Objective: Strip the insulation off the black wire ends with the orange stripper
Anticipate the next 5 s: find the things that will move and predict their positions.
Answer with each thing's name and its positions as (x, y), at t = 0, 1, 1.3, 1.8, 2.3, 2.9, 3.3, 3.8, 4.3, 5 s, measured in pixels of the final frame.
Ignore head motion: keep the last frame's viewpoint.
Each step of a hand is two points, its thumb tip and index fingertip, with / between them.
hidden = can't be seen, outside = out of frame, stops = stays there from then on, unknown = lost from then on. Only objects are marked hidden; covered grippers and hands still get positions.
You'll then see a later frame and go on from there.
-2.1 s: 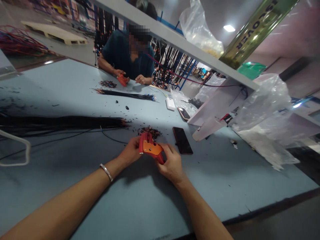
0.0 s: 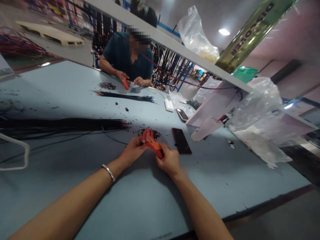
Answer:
orange and red wire stripper: (153, 144) (154, 143) (153, 143) (163, 137) (173, 138) (164, 145) (163, 147) stops
left hand: (154, 143)/(156, 144) (152, 143)/(154, 145) (144, 138)/(145, 141) (143, 137)/(144, 141) (144, 137)/(145, 140) (145, 136)/(146, 140) (145, 137)/(147, 141) stops
right hand: (158, 153)/(156, 148) (158, 152)/(158, 150) (156, 152)/(157, 147) (165, 141)/(155, 142) (173, 144)/(165, 142) (166, 153)/(157, 153) (166, 157)/(157, 156) (166, 158)/(157, 157) (166, 160)/(157, 157) (162, 162)/(157, 159)

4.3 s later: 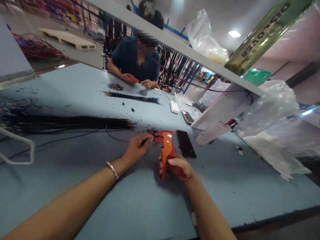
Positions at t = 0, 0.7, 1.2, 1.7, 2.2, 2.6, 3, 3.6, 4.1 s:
right hand: (169, 161)/(161, 158) (166, 163)/(160, 159) (163, 163)/(160, 162) (162, 163)/(160, 162) (161, 162)/(161, 164) (160, 161)/(162, 165) (161, 159)/(162, 162) (164, 158)/(160, 158) (164, 159)/(160, 158)

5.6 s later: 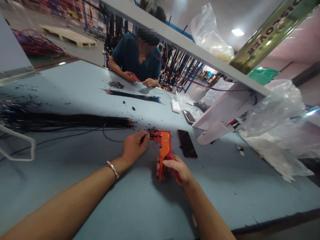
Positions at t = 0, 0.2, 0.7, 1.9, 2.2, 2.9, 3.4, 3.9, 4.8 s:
orange and red wire stripper: (165, 148) (166, 148) (167, 147) (158, 149) (158, 147) (158, 144) (158, 143) (158, 143) (178, 141)
left hand: (148, 136)/(148, 140) (148, 137)/(150, 141) (150, 137)/(150, 142) (159, 148)/(159, 147) (157, 148)/(159, 148) (158, 145)/(161, 145) (158, 144)/(160, 145) (156, 142)/(154, 149) (147, 135)/(149, 137)
right hand: (163, 162)/(159, 160) (165, 162)/(159, 160) (163, 162)/(162, 160) (165, 158)/(164, 146) (163, 156)/(164, 145) (163, 153)/(163, 144) (163, 152)/(163, 149) (163, 152)/(163, 150) (170, 151)/(170, 145)

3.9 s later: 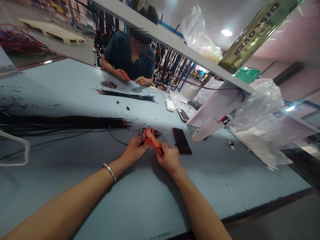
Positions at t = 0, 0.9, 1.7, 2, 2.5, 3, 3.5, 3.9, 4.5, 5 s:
orange and red wire stripper: (154, 143) (173, 139) (149, 156) (154, 149) (149, 149) (161, 149) (162, 146) (167, 143) (164, 144) (161, 147)
left hand: (151, 141)/(150, 148) (142, 135)/(144, 137) (133, 128)/(136, 128) (134, 128)/(137, 129) (134, 129)/(138, 129) (138, 132)/(141, 134) (143, 133)/(146, 136) (142, 134)/(145, 136) (144, 135)/(145, 136) (146, 137)/(145, 143)
right hand: (158, 151)/(158, 149) (165, 149)/(165, 144) (155, 157)/(142, 165) (157, 151)/(149, 154) (153, 151)/(145, 156) (164, 153)/(155, 155) (165, 151)/(156, 151) (168, 151)/(160, 147) (163, 157)/(157, 151) (161, 161)/(156, 154)

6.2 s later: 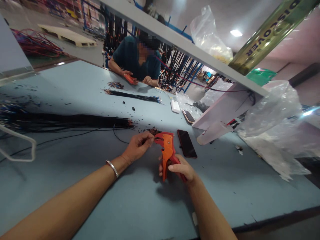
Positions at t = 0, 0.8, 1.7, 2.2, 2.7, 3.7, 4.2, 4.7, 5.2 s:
right hand: (169, 169)/(160, 161) (169, 168)/(164, 163) (169, 168)/(165, 163) (169, 168)/(165, 164) (165, 169)/(165, 164) (162, 163)/(165, 166) (167, 161)/(164, 159) (166, 161)/(161, 158) (166, 163)/(160, 158)

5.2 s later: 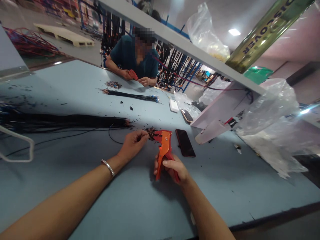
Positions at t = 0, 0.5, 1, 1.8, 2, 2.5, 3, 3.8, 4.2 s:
orange and red wire stripper: (165, 147) (164, 150) (168, 146) (160, 149) (156, 150) (157, 149) (157, 148) (157, 146) (158, 145)
left hand: (148, 136)/(148, 140) (149, 138)/(151, 138) (148, 137)/(149, 139) (158, 145)/(157, 147) (160, 149)/(158, 148) (159, 149)/(159, 147) (157, 149)/(158, 149) (158, 146)/(152, 151) (158, 143)/(152, 151)
right hand: (163, 163)/(158, 158) (163, 169)/(156, 160) (164, 162)/(161, 154) (161, 162)/(160, 150) (162, 161)/(160, 147) (164, 158)/(162, 145) (163, 158)/(162, 144) (163, 157)/(161, 148) (162, 155)/(160, 150)

